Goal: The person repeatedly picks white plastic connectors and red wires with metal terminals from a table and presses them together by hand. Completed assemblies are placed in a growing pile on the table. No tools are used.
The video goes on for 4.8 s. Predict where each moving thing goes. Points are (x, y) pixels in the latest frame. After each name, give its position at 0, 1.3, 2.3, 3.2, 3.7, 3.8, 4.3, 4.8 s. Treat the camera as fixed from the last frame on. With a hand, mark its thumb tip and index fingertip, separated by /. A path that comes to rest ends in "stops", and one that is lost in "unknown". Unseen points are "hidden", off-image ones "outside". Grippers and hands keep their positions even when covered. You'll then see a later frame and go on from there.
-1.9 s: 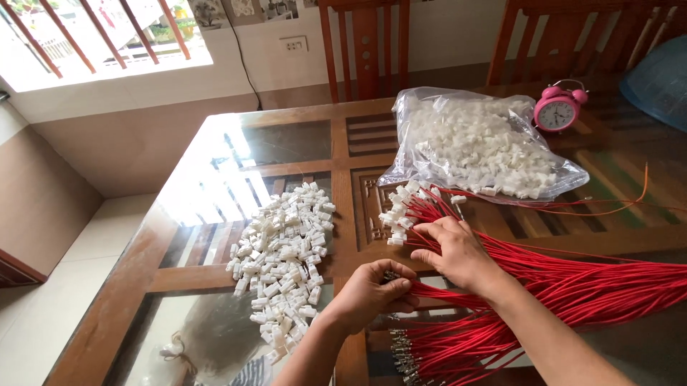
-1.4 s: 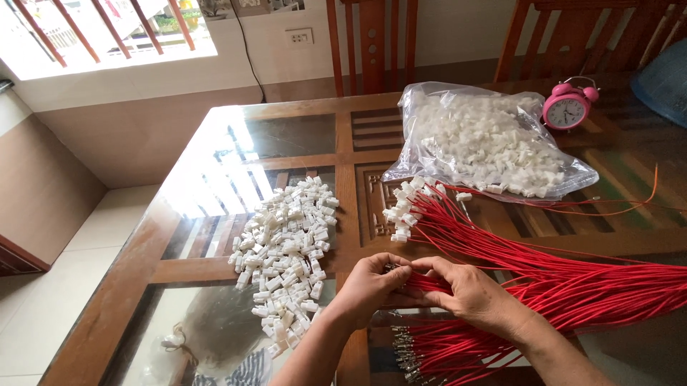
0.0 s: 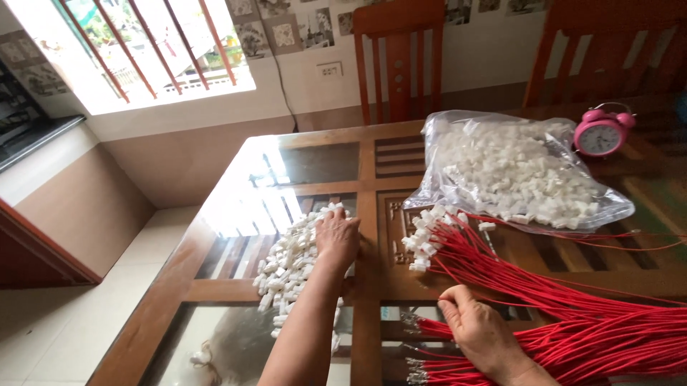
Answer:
white plastic connector: hidden (402, 290) (403, 294) (407, 300) (413, 304) (413, 304) (419, 311) (419, 291)
left hand: (353, 235)/(357, 229) (407, 297)/(405, 285) (407, 301)/(409, 287) (409, 308)/(412, 291) (417, 313)/(415, 298) (416, 311)/(415, 299) (422, 319)/(421, 305) (423, 298)/(422, 286)
right hand: (441, 304)/(444, 304) (440, 311)/(437, 308) (439, 313)/(441, 324) (434, 316)/(432, 321) (437, 317)/(438, 327) (437, 317)/(439, 326) (436, 319)/(434, 325) (422, 349)/(424, 317)

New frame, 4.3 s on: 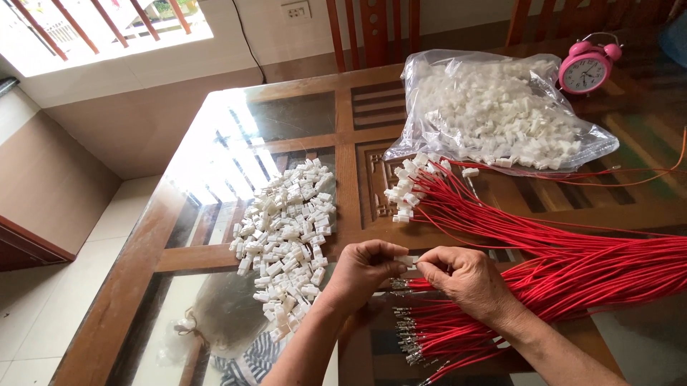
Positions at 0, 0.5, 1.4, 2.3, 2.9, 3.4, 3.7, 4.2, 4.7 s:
small bunch of red wires: (420, 284) (425, 279) (431, 261) (418, 274) (420, 283) stops
white plastic connector: (405, 261) (403, 241) (400, 225) stops
red wire with metal terminal: (420, 264) (422, 250) (425, 228) hidden hidden hidden hidden hidden hidden
left hand: (407, 269)/(407, 254) (408, 247)/(407, 236) (385, 218)/(397, 224) (402, 250)/(405, 248) (403, 255)/(401, 259) (401, 258)/(403, 252) (319, 235)/(324, 232) (317, 231)/(328, 227) (313, 233)/(325, 243)
right hand: (422, 267)/(420, 273) (409, 297)/(409, 266) (416, 268)/(420, 264) (425, 258)/(428, 265) (419, 266)/(423, 271) (422, 261)/(425, 271) (423, 260)/(426, 270) (420, 268)/(425, 276) (418, 270)/(423, 277)

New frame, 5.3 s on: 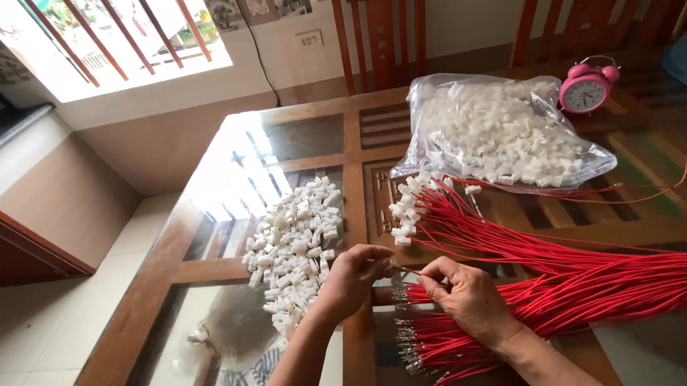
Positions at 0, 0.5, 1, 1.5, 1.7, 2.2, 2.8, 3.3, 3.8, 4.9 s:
white plastic connector: (389, 262) (385, 266) (389, 268) (396, 269) (397, 270) (397, 272) (400, 271) (400, 274) stops
left hand: (389, 263)/(392, 257) (384, 267)/(388, 257) (387, 268)/(389, 260) (390, 267)/(394, 260) (394, 268)/(396, 262) (403, 280)/(402, 263) (402, 279)/(399, 252) (404, 282)/(400, 257) (404, 281)/(405, 268) (409, 283)/(410, 267)

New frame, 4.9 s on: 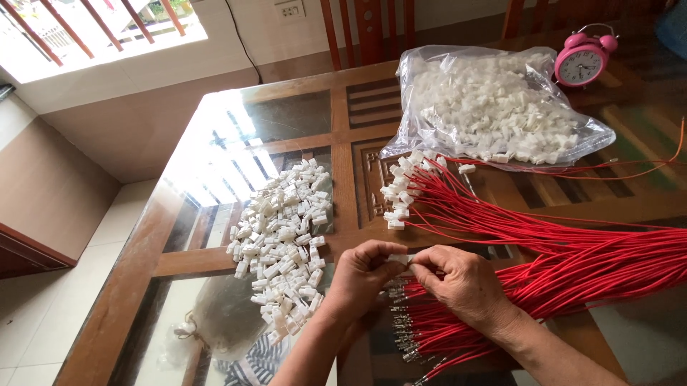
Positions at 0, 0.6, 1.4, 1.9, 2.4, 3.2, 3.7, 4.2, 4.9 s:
small bunch of red wires: (415, 289) (415, 289) (422, 274) (410, 279) (404, 271) (406, 271) (409, 271) (414, 284) (414, 284)
white plastic connector: (399, 259) (398, 246) hidden hidden hidden hidden hidden hidden hidden
red wire with metal terminal: (413, 262) (417, 252) (423, 223) hidden hidden hidden hidden hidden hidden
left hand: (404, 268)/(404, 252) (371, 232)/(375, 224) (407, 254)/(411, 256) (404, 259)/(407, 261) (391, 249)/(398, 246) (394, 253)/(394, 255) (394, 253)/(395, 255) (339, 240)/(344, 264) (367, 252)/(374, 237)
right hand: (416, 267)/(413, 267) (418, 259)/(419, 232) (423, 228)/(424, 233) (422, 199)/(418, 184) (400, 264)/(409, 279) (407, 259)/(405, 274) (406, 257)/(404, 271) (414, 258)/(411, 266) (415, 269)/(416, 273)

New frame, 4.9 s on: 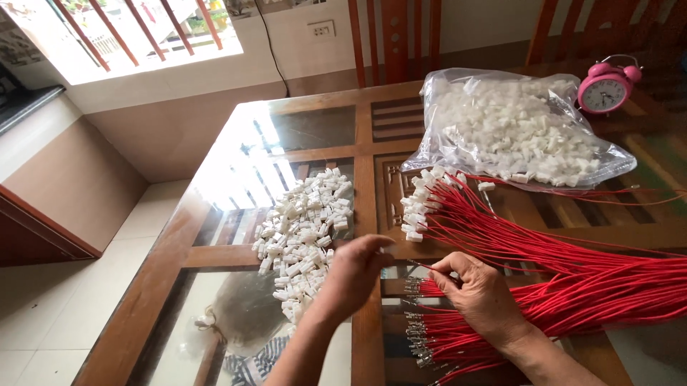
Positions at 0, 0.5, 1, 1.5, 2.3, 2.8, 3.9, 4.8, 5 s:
white plastic connector: (384, 250) (397, 262) (399, 265) (406, 267) (419, 267) (419, 258) hidden hidden hidden
left hand: (388, 257)/(394, 243) (395, 272)/(403, 259) (394, 273)/(407, 261) (403, 276)/(411, 263) (420, 273)/(426, 261) (424, 267)/(428, 273) (424, 271)/(426, 270) (352, 230)/(347, 227) (334, 228)/(337, 223)

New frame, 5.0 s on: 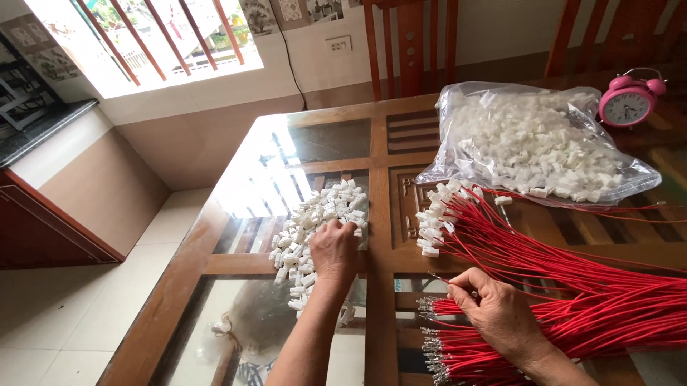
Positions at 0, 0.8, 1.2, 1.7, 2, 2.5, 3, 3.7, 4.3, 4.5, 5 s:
small bunch of red wires: (445, 307) (445, 307) (445, 307) (445, 307) (445, 307) (445, 307) (445, 307) (445, 307) (458, 298) stops
white plastic connector: hidden hidden (419, 264) (421, 273) (419, 275) (416, 276) (424, 283) (432, 285) (452, 252) (452, 231) (451, 232)
red wire with metal terminal: (447, 281) (444, 281) (445, 279) (444, 281) (443, 284) (443, 286) (443, 290) (446, 289) (465, 265) (470, 256) (466, 254)
left hand: (348, 240)/(351, 236) (361, 246)/(361, 242) (422, 272)/(424, 261) (427, 287)/(422, 265) (422, 285)/(423, 266) (418, 285)/(421, 269) (428, 294)/(432, 278) (438, 292)/(437, 280) (443, 290)/(448, 289) (441, 289)/(445, 290) (443, 289)/(440, 289)
right hand: (452, 291)/(451, 291) (450, 292)/(449, 291) (451, 290)/(453, 290) (450, 291)/(449, 292) (449, 293)/(449, 295) (449, 293)/(447, 296) (449, 296)/(446, 298) (447, 293)/(445, 295) (465, 269)/(467, 264) (463, 274)/(477, 262) (458, 280)/(459, 292)

